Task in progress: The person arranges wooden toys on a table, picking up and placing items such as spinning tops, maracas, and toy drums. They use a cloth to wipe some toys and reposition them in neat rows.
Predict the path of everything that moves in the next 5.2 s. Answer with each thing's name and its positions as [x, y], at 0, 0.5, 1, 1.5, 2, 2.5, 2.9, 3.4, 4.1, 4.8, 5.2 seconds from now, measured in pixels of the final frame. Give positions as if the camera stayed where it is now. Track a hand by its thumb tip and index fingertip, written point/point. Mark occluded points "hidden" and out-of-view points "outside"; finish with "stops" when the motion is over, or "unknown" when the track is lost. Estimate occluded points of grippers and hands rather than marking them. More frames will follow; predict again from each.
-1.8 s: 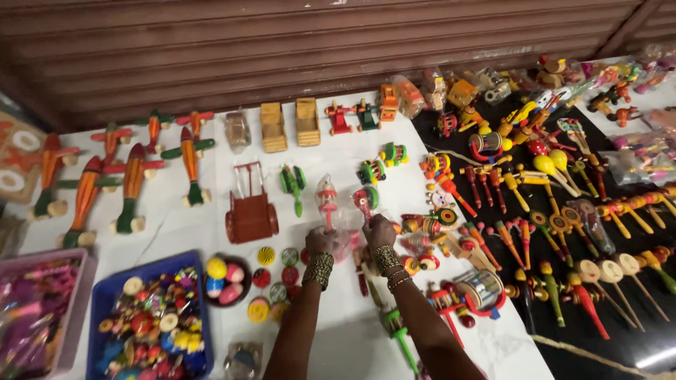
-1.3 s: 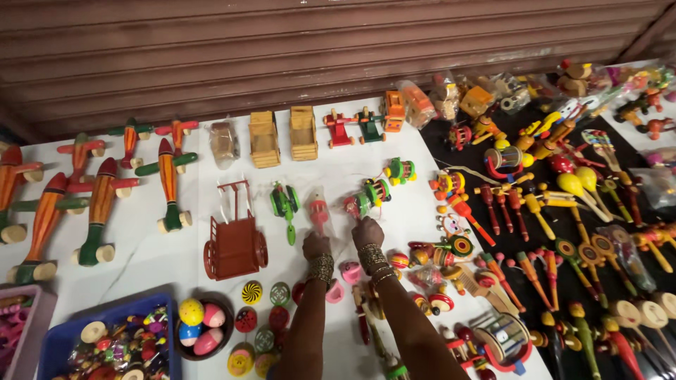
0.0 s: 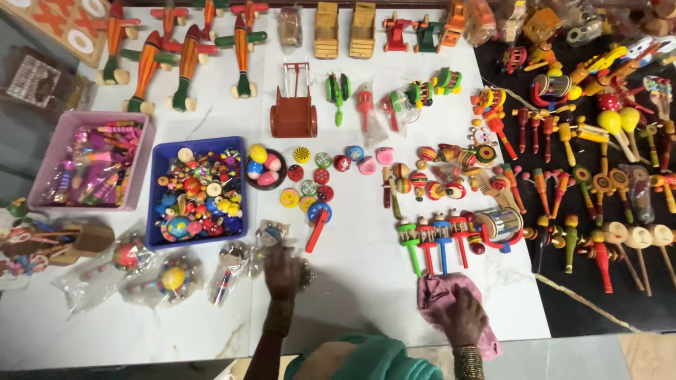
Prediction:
blue spinning top with red launcher handle and string: [318, 218] [323, 219] [363, 236] [359, 233] [323, 227] [307, 221] [320, 235] [328, 230] [310, 221] [317, 210] [312, 211]
pink cloth: [452, 306] [457, 318] [431, 296] [428, 304] [406, 315] [358, 312] [362, 326] stops
left hand: [299, 252]/[290, 243] [329, 224]/[316, 219] [354, 239]/[367, 249] [353, 252]/[346, 242] [323, 243]/[340, 249] [304, 241]/[300, 269] [319, 249]/[317, 276] [337, 236]/[343, 248] [318, 227]/[330, 236] [320, 225]/[345, 221] [308, 223]/[330, 249]
right hand: [432, 302]/[459, 281] [435, 318]/[470, 287] [414, 288]/[433, 261] [410, 285]/[429, 255] [395, 290]/[414, 265] [360, 281]/[376, 254] [339, 247]/[333, 249] [344, 269]/[345, 273] [358, 298]/[360, 305] [350, 296]/[351, 301] [338, 297]/[337, 290]

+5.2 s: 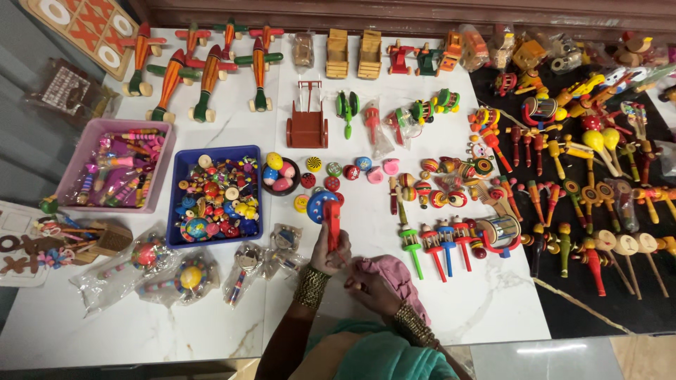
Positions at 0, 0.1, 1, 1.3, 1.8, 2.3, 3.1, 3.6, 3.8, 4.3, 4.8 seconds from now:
blue spinning top with red launcher handle and string: [327, 210] [330, 211] [357, 213] [358, 216] [362, 215] [367, 216] [323, 193] [323, 189] [316, 183] [317, 177] [330, 183]
left hand: [323, 220]/[345, 244] [327, 223]/[351, 244] [359, 230]/[371, 232] [361, 233]/[369, 235] [364, 234]/[370, 236] [366, 232]/[370, 237] [331, 202]/[340, 201] [329, 192]/[338, 194] [320, 184]/[331, 183] [324, 186]/[337, 184] [344, 198]/[347, 190]
right hand: [350, 292]/[349, 286] [352, 287]/[349, 280] [377, 223]/[375, 220] [377, 227]/[378, 227] [379, 227]/[381, 225] [386, 222]/[383, 236] [372, 274]/[368, 284] [379, 317]/[384, 323] [375, 330]/[382, 330] [358, 323]/[367, 323] [357, 289]/[360, 287]

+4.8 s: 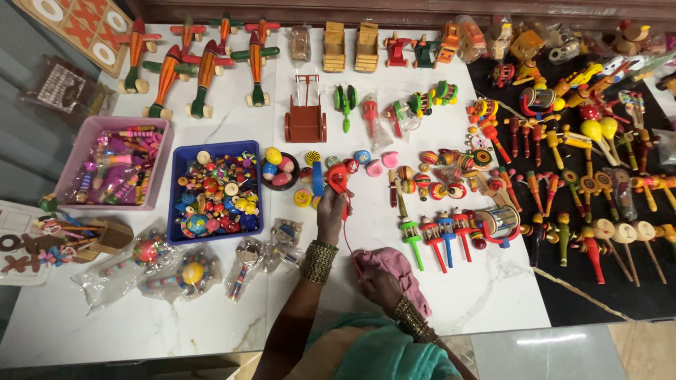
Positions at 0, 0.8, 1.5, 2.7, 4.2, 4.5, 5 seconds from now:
blue spinning top with red launcher handle and string: [328, 178] [376, 208] [393, 226] [380, 213] stops
left hand: [343, 193]/[346, 185] [360, 214]/[362, 190] [371, 225]/[378, 206] [372, 232]/[372, 213] [378, 234]/[360, 204] stops
right hand: [358, 282]/[360, 281] [387, 220]/[393, 193] [409, 261]/[409, 211] [389, 225]/[393, 217] [399, 224]/[394, 234] [388, 229]/[397, 229] [391, 231]/[390, 234]

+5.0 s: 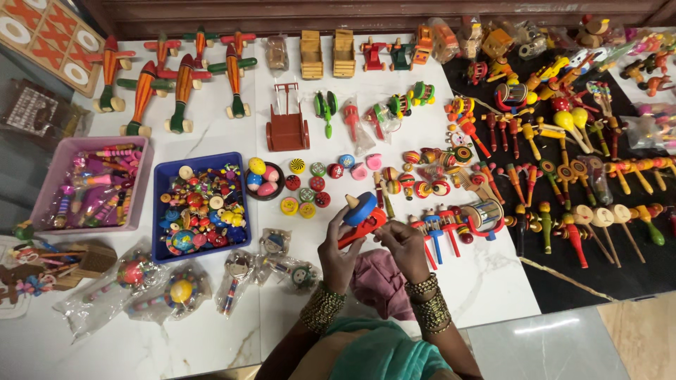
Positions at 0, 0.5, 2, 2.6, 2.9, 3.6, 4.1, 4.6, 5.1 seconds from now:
blue spinning top with red launcher handle and string: [364, 214] [364, 217] [358, 224] [371, 243] [387, 244] [416, 246] [405, 233] [392, 258] [372, 241]
left hand: [363, 237]/[344, 208] [362, 238]/[348, 207] [353, 242]/[346, 209] [362, 259]/[362, 223] [380, 261]/[377, 224] [408, 259]/[406, 224] [398, 248]/[392, 214] [386, 275]/[381, 238] [366, 257]/[350, 221]
right hand: [377, 231]/[376, 234] [382, 230]/[378, 232] [362, 236]/[364, 240] [374, 256]/[374, 257] [388, 257]/[391, 263] [415, 256]/[418, 263] [411, 243]/[406, 247] [396, 274]/[387, 276] [376, 256]/[372, 259]

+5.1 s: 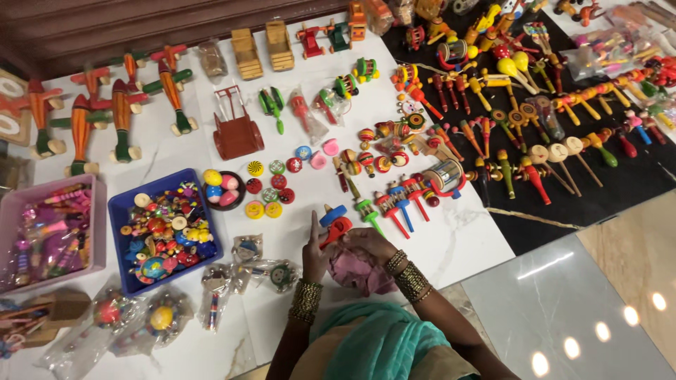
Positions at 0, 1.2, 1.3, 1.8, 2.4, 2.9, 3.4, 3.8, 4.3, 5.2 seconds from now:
blue spinning top with red launcher handle and string: [336, 223] [292, 227] [293, 227] [296, 234] [312, 229] [312, 222] [306, 215] stops
left hand: [335, 240]/[310, 209] [295, 246]/[270, 214] [297, 249]/[265, 222] [301, 251]/[283, 228] [317, 246]/[299, 221] [322, 238]/[293, 218] [313, 228]/[283, 212] [315, 234]/[296, 211] [310, 227]/[301, 210] [311, 226]/[301, 206]
right hand: [341, 236]/[338, 241] [297, 237]/[293, 245] [296, 236]/[291, 242] [300, 241]/[302, 247] [314, 242]/[328, 235] [320, 220]/[327, 221] [303, 223]/[297, 226] [318, 226]/[320, 223] [322, 234]/[324, 225] [323, 232]/[324, 222]

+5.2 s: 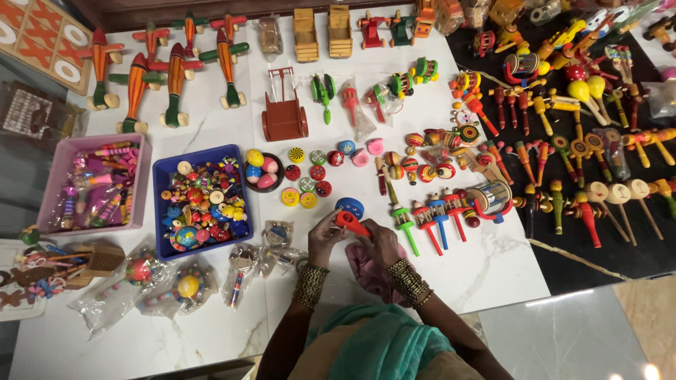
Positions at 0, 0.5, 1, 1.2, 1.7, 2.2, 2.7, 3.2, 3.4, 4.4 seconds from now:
blue spinning top with red launcher handle and string: [349, 215] [351, 212] [353, 211] [353, 212] [367, 205] [369, 188] [367, 174] [375, 164] stops
pink cloth: [372, 270] [372, 270] [372, 270] [372, 270] [372, 270] [372, 270] [372, 270] [372, 270] [372, 270] [359, 243]
small yellow spinning top: [308, 199] [308, 199] [308, 199] [308, 199] [308, 199] [308, 199] [308, 199] [308, 199] [312, 197] [342, 214]
left hand: [348, 228]/[340, 206] [349, 226]/[339, 201] [349, 220]/[344, 204] [349, 221]/[342, 205] [347, 236]/[336, 226] [360, 248]/[361, 234] [360, 243]/[354, 230] [325, 213]/[315, 195] [312, 196]/[310, 176] [336, 209]/[347, 201]
right hand: [357, 236]/[360, 227] [361, 230]/[356, 227] [365, 228]/[357, 232] [364, 227]/[359, 230] [356, 201]/[357, 209] [362, 194]/[372, 194] [358, 176]/[357, 182] [371, 174]/[379, 173] [360, 221]/[365, 204] [360, 216]/[360, 204]

